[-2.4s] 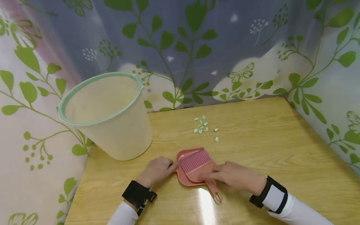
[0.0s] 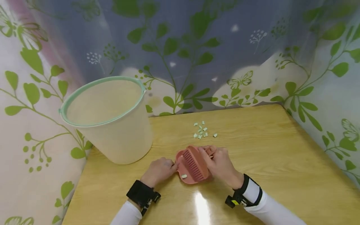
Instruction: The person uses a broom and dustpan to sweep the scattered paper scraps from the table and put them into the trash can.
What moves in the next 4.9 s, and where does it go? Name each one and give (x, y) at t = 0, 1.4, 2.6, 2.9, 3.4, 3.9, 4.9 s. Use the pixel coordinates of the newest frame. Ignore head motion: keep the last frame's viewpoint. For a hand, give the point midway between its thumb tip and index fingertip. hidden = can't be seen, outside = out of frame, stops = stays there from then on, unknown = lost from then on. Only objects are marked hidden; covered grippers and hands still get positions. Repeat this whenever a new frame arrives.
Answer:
small pink hand broom: (196, 162) (231, 133) (197, 155) (219, 130) (226, 134) (233, 132) (200, 157)
pale green paper scrap: (215, 135) (215, 135) (184, 171) stops
pale green paper scrap: hidden hidden hidden (206, 133) (213, 138) (210, 146) (195, 168)
right hand: (197, 149) (225, 132) (201, 149) (220, 134) (230, 139) (228, 133) (199, 147)

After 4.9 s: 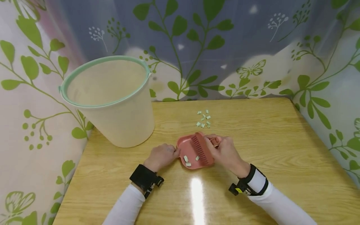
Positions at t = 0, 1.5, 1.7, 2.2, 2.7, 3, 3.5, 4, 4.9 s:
small pink hand broom: (204, 148) (238, 132) (232, 141) (231, 145) (219, 145) (211, 145) (207, 133) (222, 134) (239, 123)
pale green paper scrap: hidden hidden (213, 139) (211, 147) (211, 147) hidden hidden hidden hidden
pale green paper scrap: hidden (205, 127) (205, 127) (205, 127) (205, 127) (205, 127) (207, 129) (208, 130) (219, 137)
right hand: (203, 138) (239, 127) (235, 126) (232, 128) unknown

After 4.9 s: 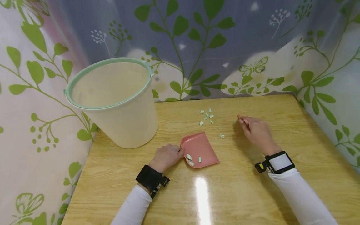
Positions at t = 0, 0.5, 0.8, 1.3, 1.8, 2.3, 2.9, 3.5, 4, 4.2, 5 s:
small pink hand broom: (242, 121) (215, 141) (208, 147) (223, 118) (231, 124) (238, 120) (221, 132) (209, 135) (221, 118) (225, 119) (228, 127)
pale green paper scrap: (222, 136) (208, 141) (202, 155) (201, 157) (201, 157) (201, 157) (201, 157) hidden hidden hidden hidden
pale green paper scrap: (211, 121) (211, 121) (211, 121) (211, 121) (216, 126) (221, 131) (214, 137) hidden hidden hidden hidden
pale green paper scrap: (212, 116) (212, 116) (212, 116) (212, 116) (212, 116) (212, 116) (212, 116) (212, 116) (210, 120) (212, 125) (216, 135)
right hand: (236, 122) (216, 134) (209, 142) (224, 121) (236, 128) (236, 123) (218, 124) (211, 121) (222, 120) (226, 123) (225, 124)

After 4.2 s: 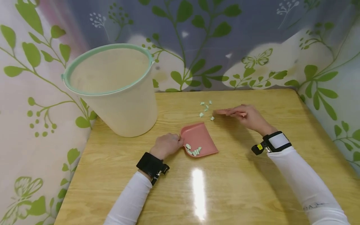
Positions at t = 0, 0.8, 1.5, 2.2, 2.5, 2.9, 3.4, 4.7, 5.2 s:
pink dustpan: (197, 140) (197, 140) (196, 141) (192, 140) (181, 145) (173, 144) (167, 133) (162, 93) (142, 76)
small pink hand broom: (226, 112) (228, 120) (208, 133) (201, 143) (214, 137) (215, 145) (214, 144) stops
pale green paper scrap: (188, 146) (188, 146) (188, 146) (188, 146) (171, 150) (161, 151) (154, 141) (146, 103) (126, 86)
pale green paper scrap: (212, 118) (216, 128) (205, 136) (190, 149) (178, 153) (168, 153) (162, 143) (157, 105) (138, 86)
left hand: (181, 142) (180, 143) (181, 143) (175, 144) (164, 148) (155, 147) (147, 138) (131, 101) (112, 86)
right hand: (227, 116) (226, 117) (204, 129) (203, 143) (216, 143) (213, 151) stops

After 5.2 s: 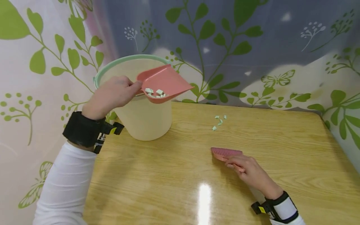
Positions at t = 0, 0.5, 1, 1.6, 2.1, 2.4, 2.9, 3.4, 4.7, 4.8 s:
pink dustpan: (163, 84) (138, 74) (136, 77) (136, 78) (135, 77) (133, 77) (134, 49) (193, 90) (203, 151) (203, 151)
small pink hand broom: (227, 156) (227, 156) (227, 156) (227, 156) (228, 155) (228, 156) (229, 154) (230, 152) (223, 129) (226, 133)
pale green paper scrap: (149, 91) (127, 81) hidden hidden hidden hidden hidden hidden hidden hidden
pale green paper scrap: (160, 92) (137, 82) (138, 91) hidden hidden hidden hidden hidden hidden hidden
left hand: (136, 91) (118, 84) (119, 87) (120, 84) (120, 84) (121, 82) (119, 70) (169, 102) (187, 149) (187, 149)
right hand: (225, 163) (224, 164) (223, 164) (225, 162) (226, 162) (227, 162) (227, 161) (229, 157) (219, 131) (223, 134)

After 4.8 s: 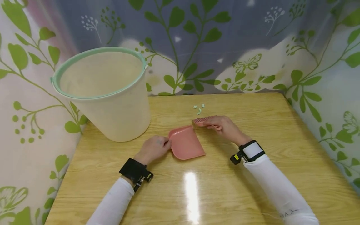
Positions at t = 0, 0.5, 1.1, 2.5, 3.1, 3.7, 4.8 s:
small pink hand broom: (205, 122) (217, 124) (218, 125) (209, 116) (217, 113) (197, 126) (209, 116)
pale green paper scrap: hidden (207, 127) (181, 150) stops
pale green paper scrap: (199, 113) (199, 113) (199, 113) (202, 120) (201, 128) (191, 131) (183, 147)
pale green paper scrap: (200, 110) (200, 110) (200, 110) (200, 110) (200, 110) (200, 110) (201, 119)
right hand: (203, 124) (214, 124) (215, 118) (207, 116) (211, 111) (193, 117) (207, 116)

